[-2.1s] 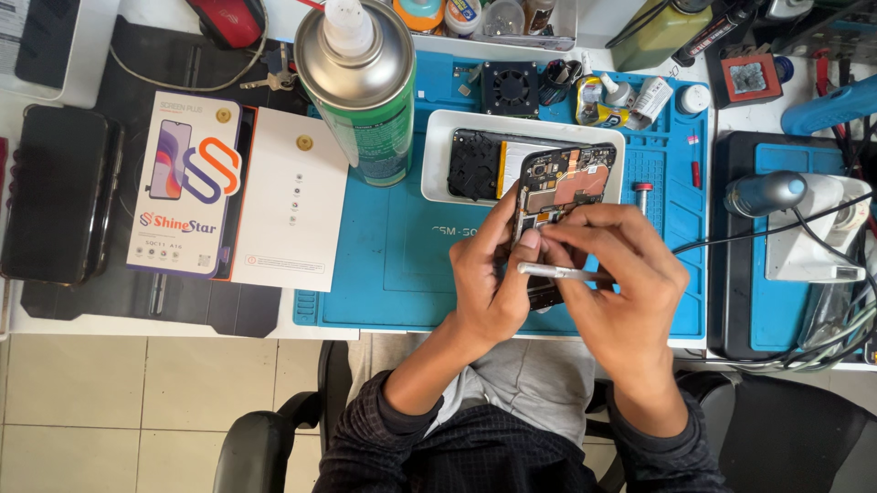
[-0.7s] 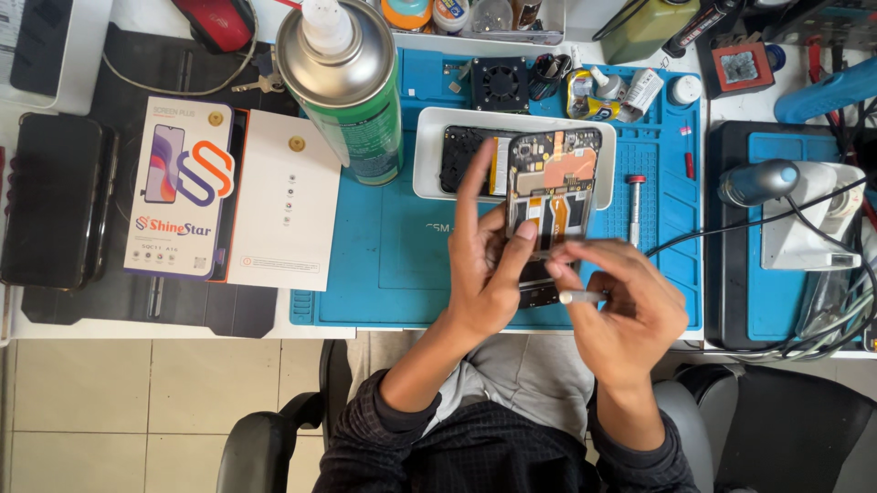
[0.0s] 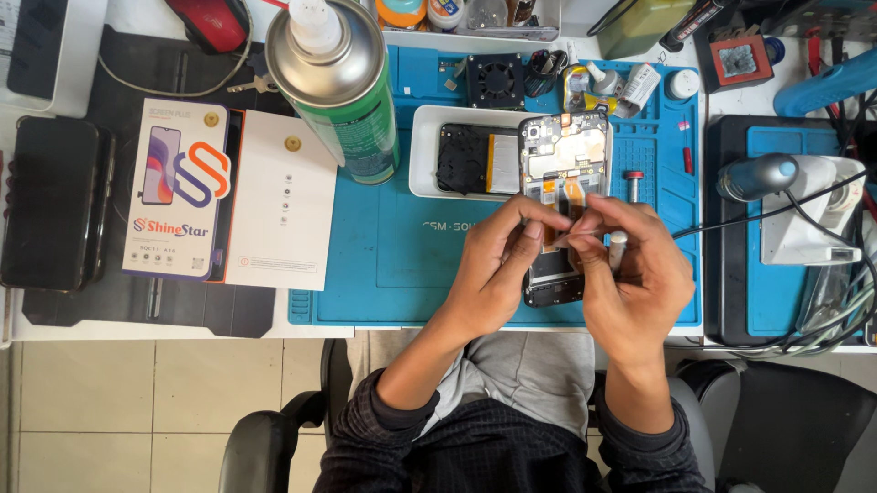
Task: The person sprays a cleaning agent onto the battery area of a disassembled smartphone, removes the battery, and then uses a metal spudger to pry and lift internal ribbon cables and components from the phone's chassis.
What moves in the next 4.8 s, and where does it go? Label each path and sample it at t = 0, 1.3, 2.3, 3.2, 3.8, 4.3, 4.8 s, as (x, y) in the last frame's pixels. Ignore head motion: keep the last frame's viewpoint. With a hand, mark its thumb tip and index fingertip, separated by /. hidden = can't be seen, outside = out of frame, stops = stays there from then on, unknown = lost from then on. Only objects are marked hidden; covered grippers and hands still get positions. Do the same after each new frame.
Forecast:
disassembled smartphone chassis: (563, 205) (553, 206) (548, 196) stops
silver metal spudger with blade tip: (615, 249) (648, 320) (584, 320) (586, 322) (624, 288) (602, 285) (603, 291)
left hand: (542, 222)/(560, 224) (547, 229)/(540, 231) (543, 233)/(541, 229) (544, 236)/(547, 229) (541, 233)/(543, 229) (536, 230)/(537, 226) (541, 241)/(542, 241)
right hand: (576, 231)/(597, 198) (623, 304)/(639, 296) (556, 281)/(579, 286) (565, 294)/(583, 292) (576, 259)/(617, 227) (548, 262)/(591, 232) (550, 266)/(594, 238)

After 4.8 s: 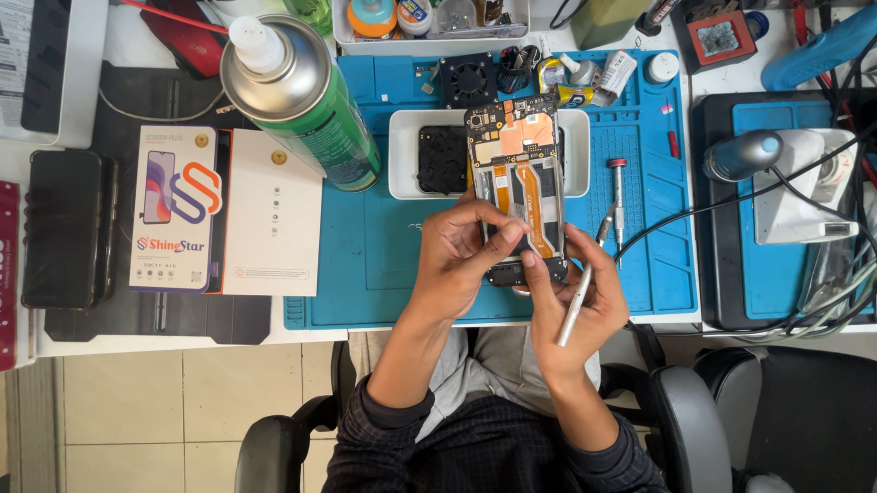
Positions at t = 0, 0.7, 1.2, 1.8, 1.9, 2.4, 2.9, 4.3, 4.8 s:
silver metal spudger with blade tip: (585, 278) (627, 305) (579, 306) (570, 309) (570, 311) (571, 319) (564, 318) (542, 313) (541, 314)
left hand: (517, 233)/(519, 233) (508, 230)/(504, 225) (500, 233)/(496, 233) (499, 242)/(493, 235) (499, 242)/(493, 235) (499, 242)/(492, 237) (497, 234)/(492, 234) (490, 223)/(487, 223) (492, 225)/(490, 225)
right hand: (531, 257)/(572, 226) (615, 287)/(637, 235) (538, 269)/(544, 251) (526, 269)/(539, 249) (526, 270)/(539, 250) (529, 273)/(541, 255) (521, 273)/(537, 258) (513, 278)/(520, 272) (517, 276)/(524, 268)

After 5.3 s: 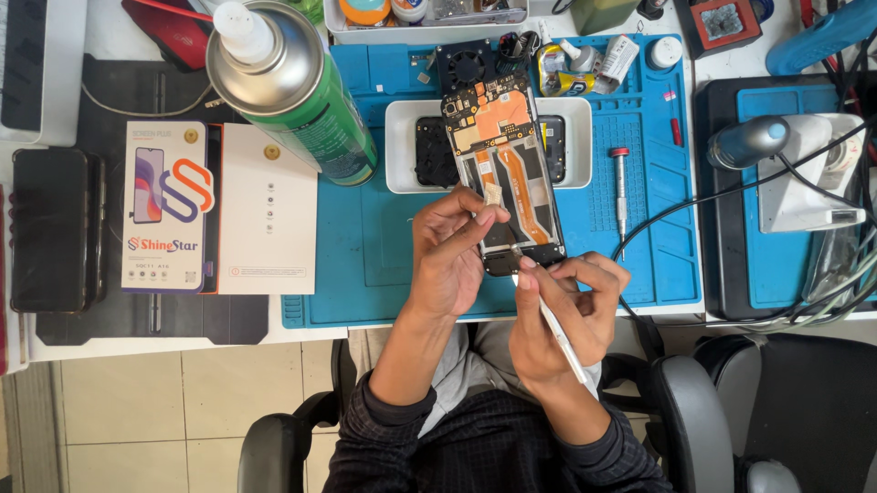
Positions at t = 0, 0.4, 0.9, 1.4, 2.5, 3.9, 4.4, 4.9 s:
silver metal spudger with blade tip: (547, 312) (549, 311) (547, 307) (545, 303) (545, 294) (546, 290) (547, 287) (577, 290)
right hand: (519, 267)/(527, 258) (519, 265)/(531, 254) (518, 264)/(527, 253) (518, 262)/(527, 251) (516, 259)/(524, 247) (515, 258)/(526, 246) (517, 257)/(526, 246) (567, 284)/(561, 254)

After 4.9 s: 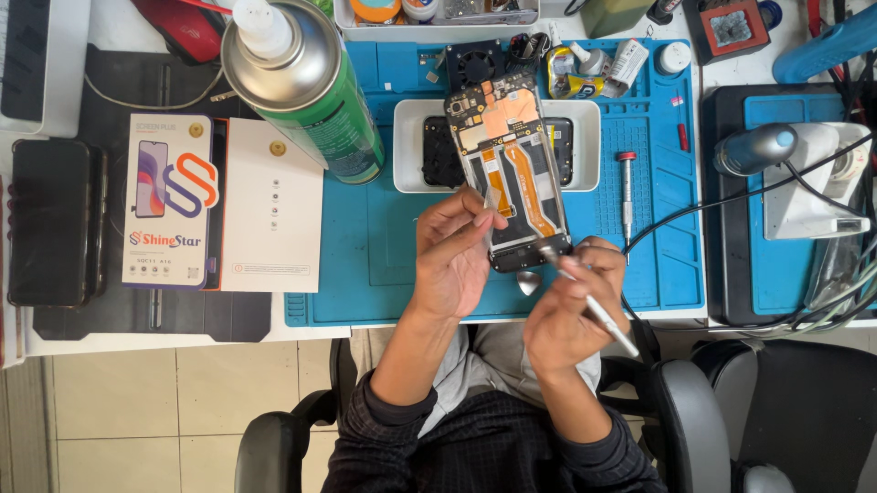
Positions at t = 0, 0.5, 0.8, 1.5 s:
disassembled smartphone chassis: (507, 171) (528, 174) (566, 170) (604, 185)
silver metal spudger with blade tip: (584, 293) (600, 247) (645, 248) (692, 254)
left hand: (484, 219)/(484, 226) (483, 220)/(479, 216) (456, 208)/(468, 198) (433, 257)/(445, 246)
right hand: (575, 287)/(569, 257) (552, 227)/(591, 186) (599, 220)/(631, 186) (646, 234)/(674, 200)

